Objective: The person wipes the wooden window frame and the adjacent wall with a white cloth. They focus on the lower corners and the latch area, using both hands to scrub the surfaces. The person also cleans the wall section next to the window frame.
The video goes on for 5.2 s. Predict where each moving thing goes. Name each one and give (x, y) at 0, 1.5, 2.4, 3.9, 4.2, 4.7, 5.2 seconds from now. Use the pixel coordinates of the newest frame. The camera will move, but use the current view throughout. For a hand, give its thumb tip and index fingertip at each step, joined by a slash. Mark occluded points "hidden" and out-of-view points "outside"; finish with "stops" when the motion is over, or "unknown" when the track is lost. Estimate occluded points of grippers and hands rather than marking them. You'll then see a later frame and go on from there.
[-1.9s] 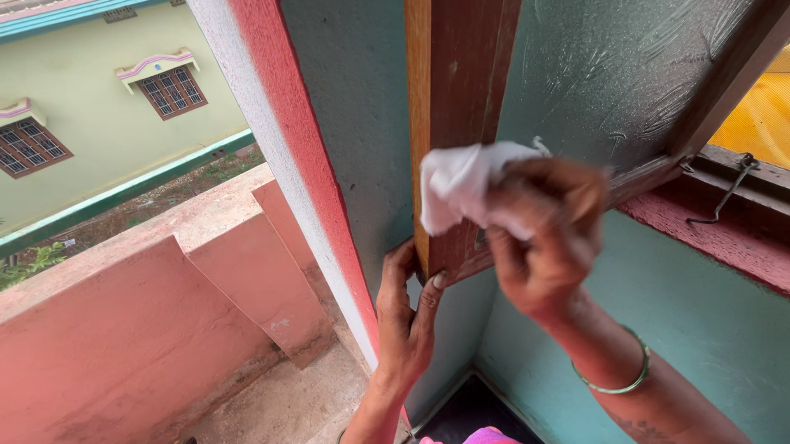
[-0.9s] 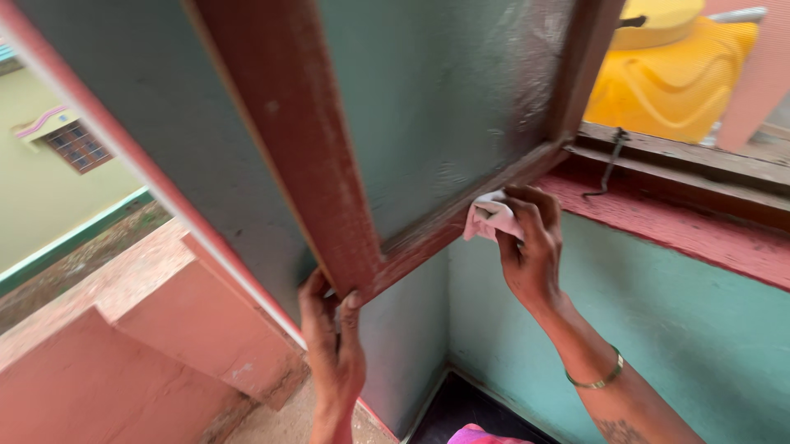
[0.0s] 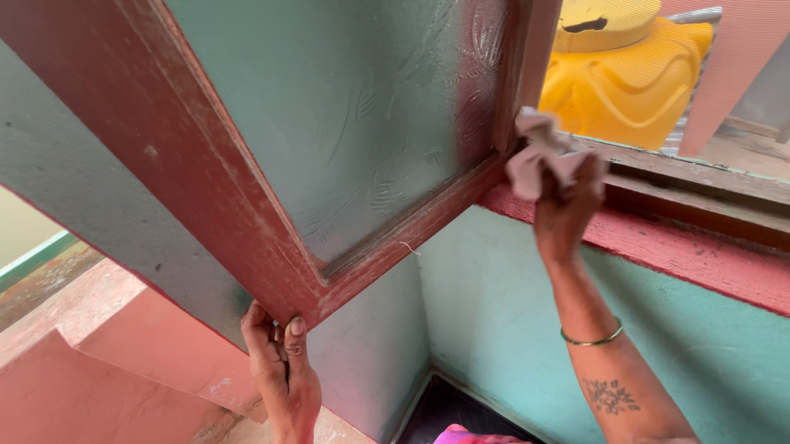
white cloth: (541, 154) (398, 248) (570, 122) (657, 174) (622, 184) (789, 205) outside
metal hook latch: (548, 179) (548, 179) (548, 179) (595, 174) (586, 168) stops
left hand: (293, 323)/(272, 295) (291, 327)/(271, 293) (413, 357)/(391, 354) (583, 211)/(614, 175) (597, 211)/(599, 189) (587, 211)/(601, 200) (589, 211)/(601, 201)
right hand: (557, 155)/(568, 147) (398, 275)/(397, 265) (597, 133)/(599, 122) (679, 164)/(672, 162) (653, 200)/(640, 179) outside outside

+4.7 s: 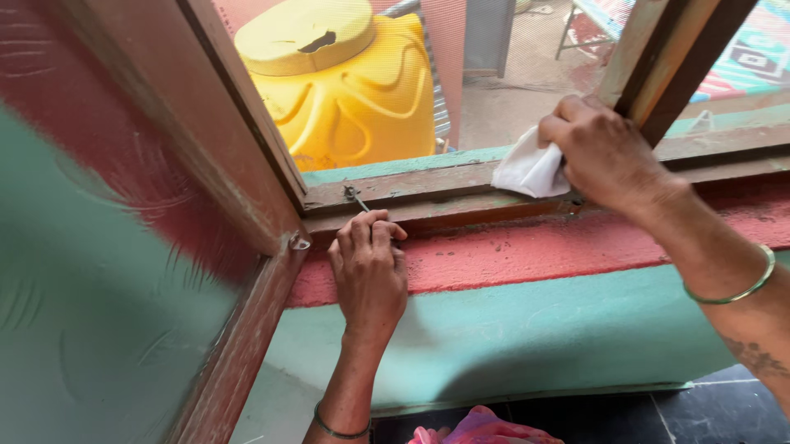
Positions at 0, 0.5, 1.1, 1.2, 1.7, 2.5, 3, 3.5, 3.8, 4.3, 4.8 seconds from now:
white cloth: (533, 166) (564, 193) (615, 155) (610, 171) (714, 109) (668, 156) outside (699, 157) (759, 125) (690, 152) (769, 110)
metal hook latch: (367, 210) (368, 209) (373, 207) (373, 207) (392, 217) stops
left hand: (392, 249)/(398, 234) (393, 248)/(398, 235) (394, 248)/(400, 234) (395, 247)/(399, 233) (516, 219)/(504, 184) (612, 217)/(599, 175) (615, 213)/(601, 174) (612, 213)/(596, 176) (609, 214)/(593, 177) stops
right hand: (552, 167)/(545, 147) (574, 184)/(574, 165) (598, 185)/(594, 177) (618, 206)/(608, 197) (704, 102)/(716, 88) (682, 181)/(670, 152) outside (670, 191)/(650, 180) outside/(789, 111) (705, 184)/(683, 153) outside

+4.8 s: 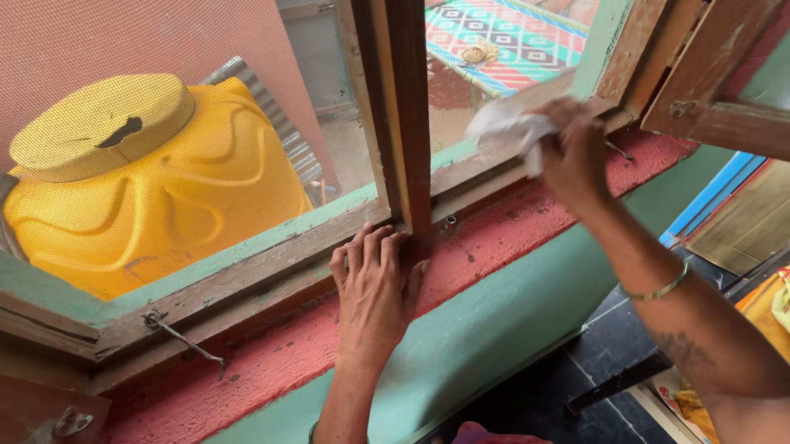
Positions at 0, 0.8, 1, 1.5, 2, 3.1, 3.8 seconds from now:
white cloth: (515, 130) (620, 77) (600, 95) (597, 107) (510, 165) (583, 97) (489, 160)
left hand: (423, 263)/(399, 232) (428, 266)/(404, 233) (429, 265)/(406, 235) (416, 269)/(400, 246) (408, 265)/(391, 241) (407, 260)/(387, 237) (401, 265)/(384, 241)
right hand: (539, 131)/(530, 121) (650, 71)/(642, 71) (616, 101)/(616, 85) (619, 108)/(615, 96) (528, 188)/(505, 172) (595, 96)/(599, 87) (496, 156)/(488, 147)

